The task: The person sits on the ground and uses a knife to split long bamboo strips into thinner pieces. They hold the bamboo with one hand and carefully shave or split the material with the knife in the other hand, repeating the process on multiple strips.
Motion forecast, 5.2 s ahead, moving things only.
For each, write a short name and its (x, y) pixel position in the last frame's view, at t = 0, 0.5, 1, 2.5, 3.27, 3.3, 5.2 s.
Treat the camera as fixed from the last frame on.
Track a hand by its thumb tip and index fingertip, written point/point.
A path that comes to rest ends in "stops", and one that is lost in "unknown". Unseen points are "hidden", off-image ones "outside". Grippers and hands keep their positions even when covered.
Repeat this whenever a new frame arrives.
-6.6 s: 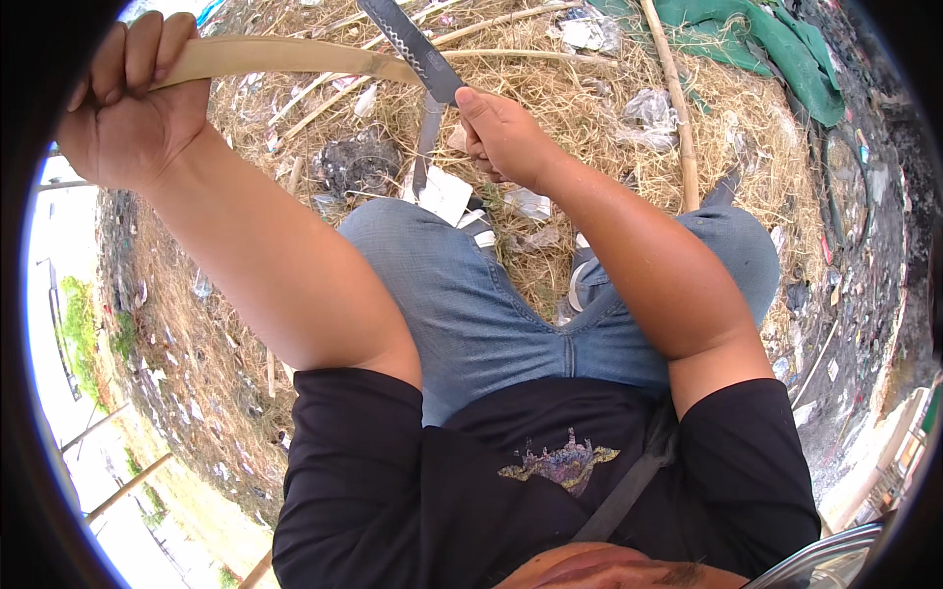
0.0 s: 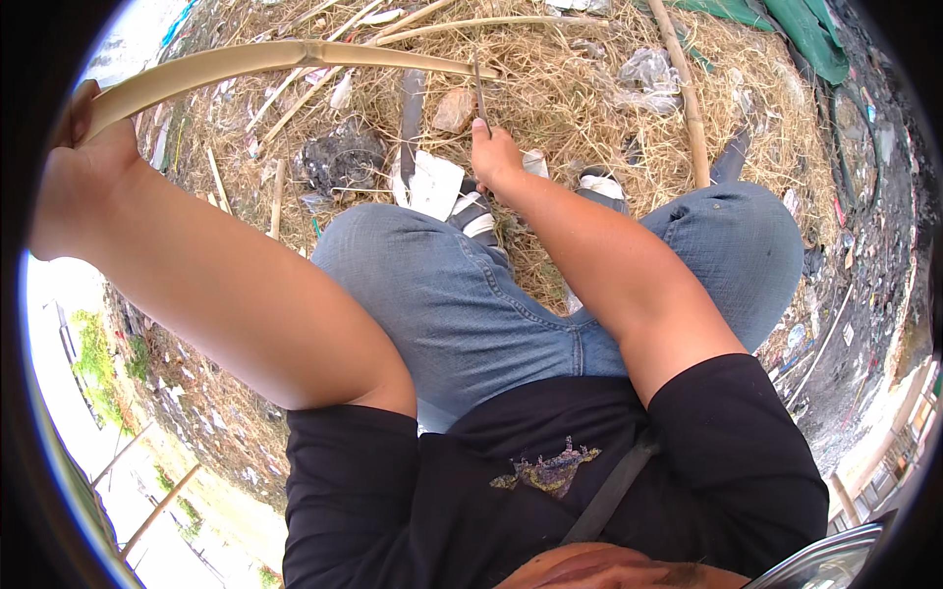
long flat bamboo strip: hidden hidden (261, 65) (257, 59) (256, 88) (257, 87) (260, 80)
black-handled knife: (479, 91) (389, 75) (386, 79) (491, 73) (475, 84) (486, 85) (510, 115)
right hand: (481, 119)/(480, 148) (395, 111)/(409, 129) (415, 126)/(422, 142) (488, 105)/(483, 131) (476, 123)/(484, 143) (481, 121)/(488, 142) (497, 151)/(502, 145)

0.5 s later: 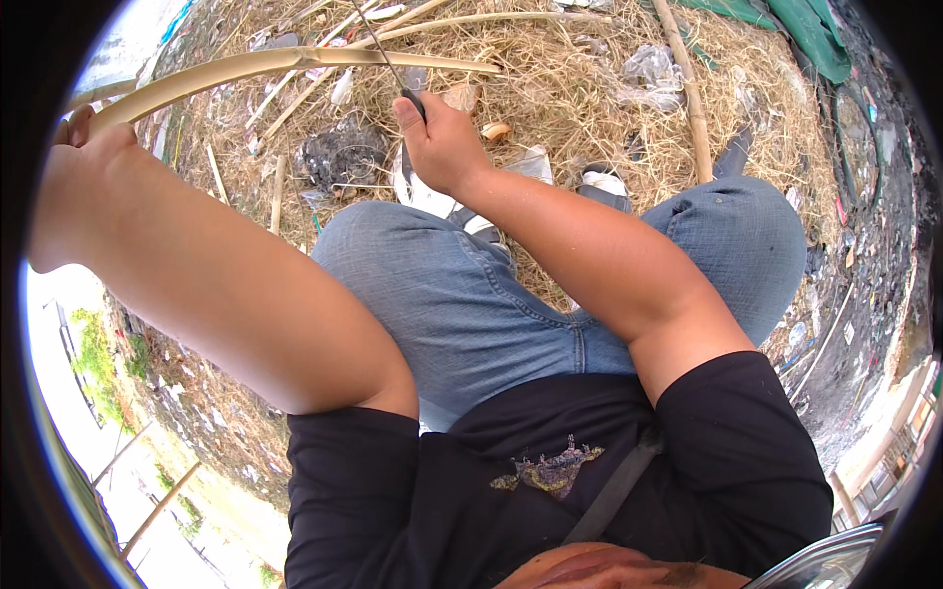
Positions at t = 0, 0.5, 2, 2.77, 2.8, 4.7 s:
long flat bamboo strip: hidden (263, 59) (259, 52) (258, 82) (258, 81) (261, 74)
black-handled knife: (392, 69) (388, 73) (494, 69) (478, 79) (489, 80) (513, 110)
right hand: (398, 105)/(411, 124) (418, 120)/(425, 137) (490, 100)/(485, 127) (479, 118)/(486, 138) (484, 116)/(490, 137) (499, 146)/(505, 141)

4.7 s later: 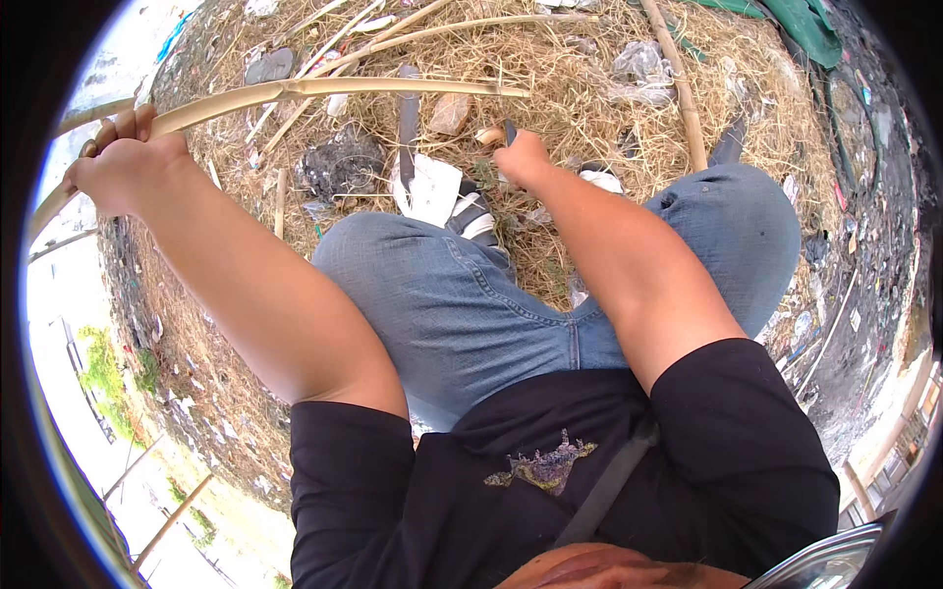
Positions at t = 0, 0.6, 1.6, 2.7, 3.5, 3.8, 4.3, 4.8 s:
black-handled knife: (505, 115) (419, 115) (352, 94) (415, 105) (495, 103) (456, 86) (400, 79) (392, 71)
right hand: (494, 151)/(499, 145) (444, 157)/(448, 149) (393, 157)/(411, 152) (428, 134)/(442, 150) (498, 121)/(502, 140) (456, 109)/(461, 130) (429, 103)/(442, 123) (426, 128)/(441, 141)

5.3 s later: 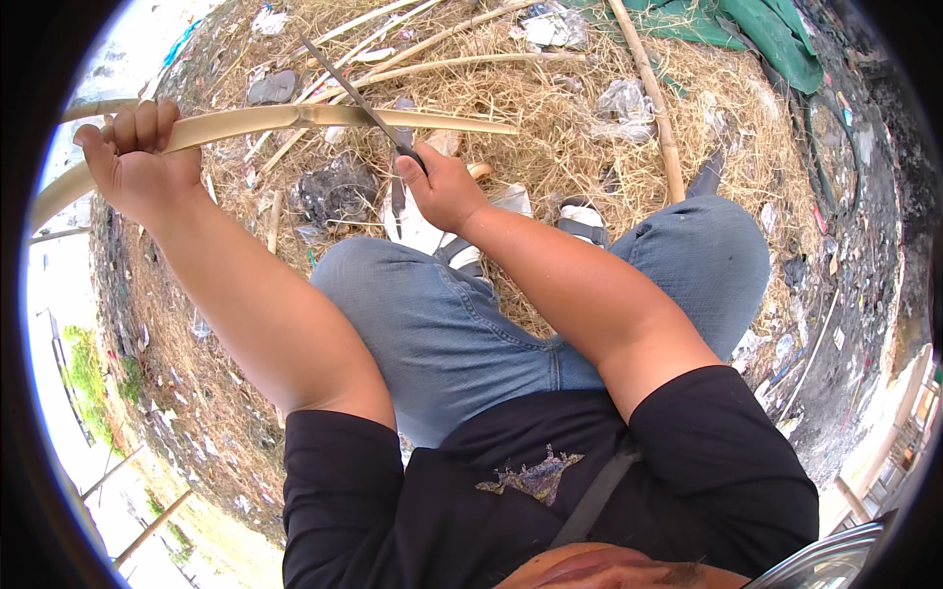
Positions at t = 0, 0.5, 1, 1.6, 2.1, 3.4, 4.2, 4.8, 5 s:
long flat bamboo strip: (265, 118) (268, 110) (271, 112) (268, 113) (264, 140) (242, 94) outside outside outside
black-handled knife: (368, 109) (375, 105) (400, 112) (464, 135) (403, 149) (439, 6) outside (810, 32) (789, 36)
left hand: (89, 127)/(117, 154) (86, 116)/(116, 142) (91, 117)/(116, 142) (90, 126)/(112, 140) (110, 152)/(124, 169) unknown
right hand: (401, 161)/(414, 173) (410, 166)/(425, 177) (425, 165)/(439, 180) (461, 153)/(460, 173) (414, 171)/(427, 187) (392, 84)/(435, 92) (546, 9)/(574, 10) outside/(764, 6) outside

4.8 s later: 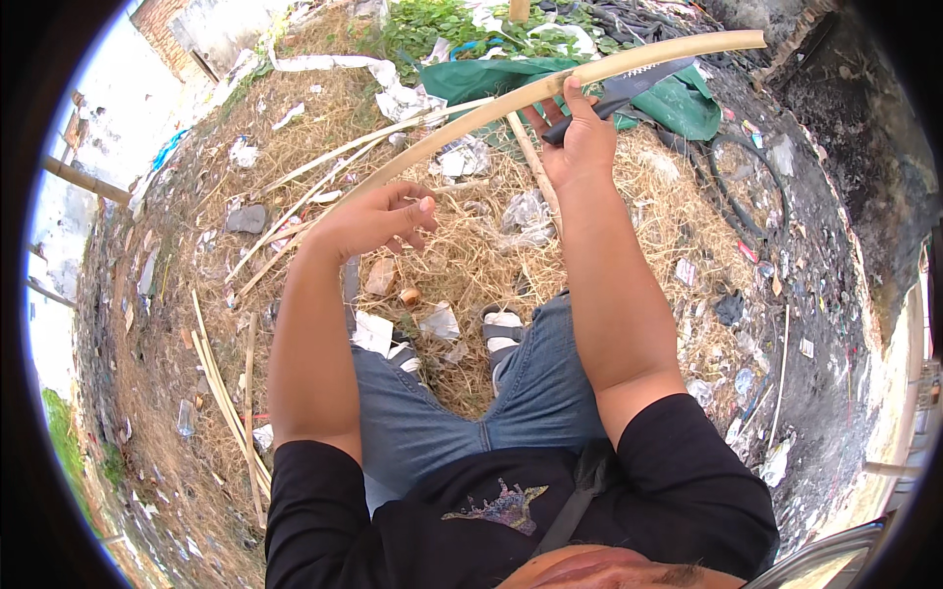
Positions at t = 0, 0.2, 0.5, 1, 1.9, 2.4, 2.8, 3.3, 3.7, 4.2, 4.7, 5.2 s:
long flat bamboo strip: (494, 109) (480, 101) (438, 121) (258, 179) (272, 144) (286, 92) (313, 120) (324, 174) (321, 185) (311, 189) (305, 216) (307, 201)
black-handled knife: (619, 93) (608, 106) (607, 111) (531, 168) (452, 98) (500, 13) outside (362, 143) (405, 100) (380, 132) (383, 135) (384, 121)
left hand: (431, 200)/(430, 199) (389, 150)/(400, 147) (304, 150)/(336, 126) (115, 214)/(144, 187) (282, 130)/(320, 126) (321, 110)/(338, 122) (307, 152)/(291, 172) (345, 199)/(326, 209) (327, 198)/(318, 200) (314, 193)/(323, 213) (330, 206)/(321, 220) (323, 197)/(305, 206)
right hand: (571, 81)/(576, 93) (577, 85)/(572, 86) (578, 86)/(569, 87) (534, 134)/(533, 155) (434, 150)/(443, 156) (475, 99)/(482, 111) (549, 52)/(557, 77) (435, 178)/(462, 159) (467, 148)/(497, 139) (446, 168)/(475, 152) (449, 167)/(478, 154) (447, 155)/(479, 151)

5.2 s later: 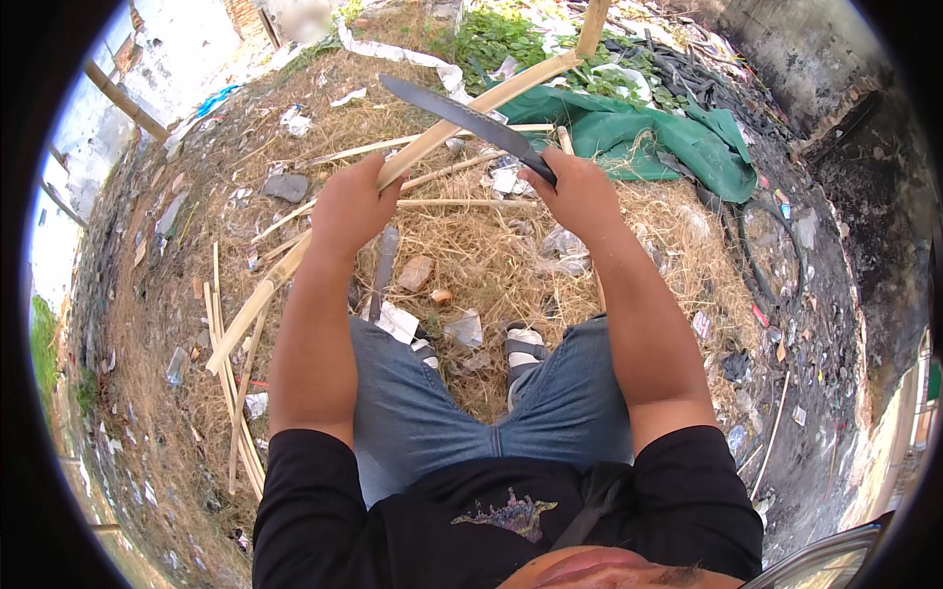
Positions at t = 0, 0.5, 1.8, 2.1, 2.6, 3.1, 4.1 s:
long flat bamboo strip: (383, 177) (380, 173) (420, 191) (397, 184) (382, 188) (389, 192) (392, 188)
black-handled knife: (474, 122) (568, 97) (643, 114) (712, 175) (613, 104) (493, 124) (468, 148)
left hand: (400, 177)/(379, 182) (396, 178)/(377, 179) (444, 191)/(421, 194) (426, 184)/(402, 190) (410, 188)/(384, 199) (418, 185)/(399, 188) (402, 189)/(388, 190)
right hand: (528, 169)/(555, 172) (577, 149)/(596, 166) (617, 125)/(597, 137) (692, 160)/(686, 167) (600, 147)/(614, 156) (524, 168)/(545, 177) (531, 174)/(548, 177)

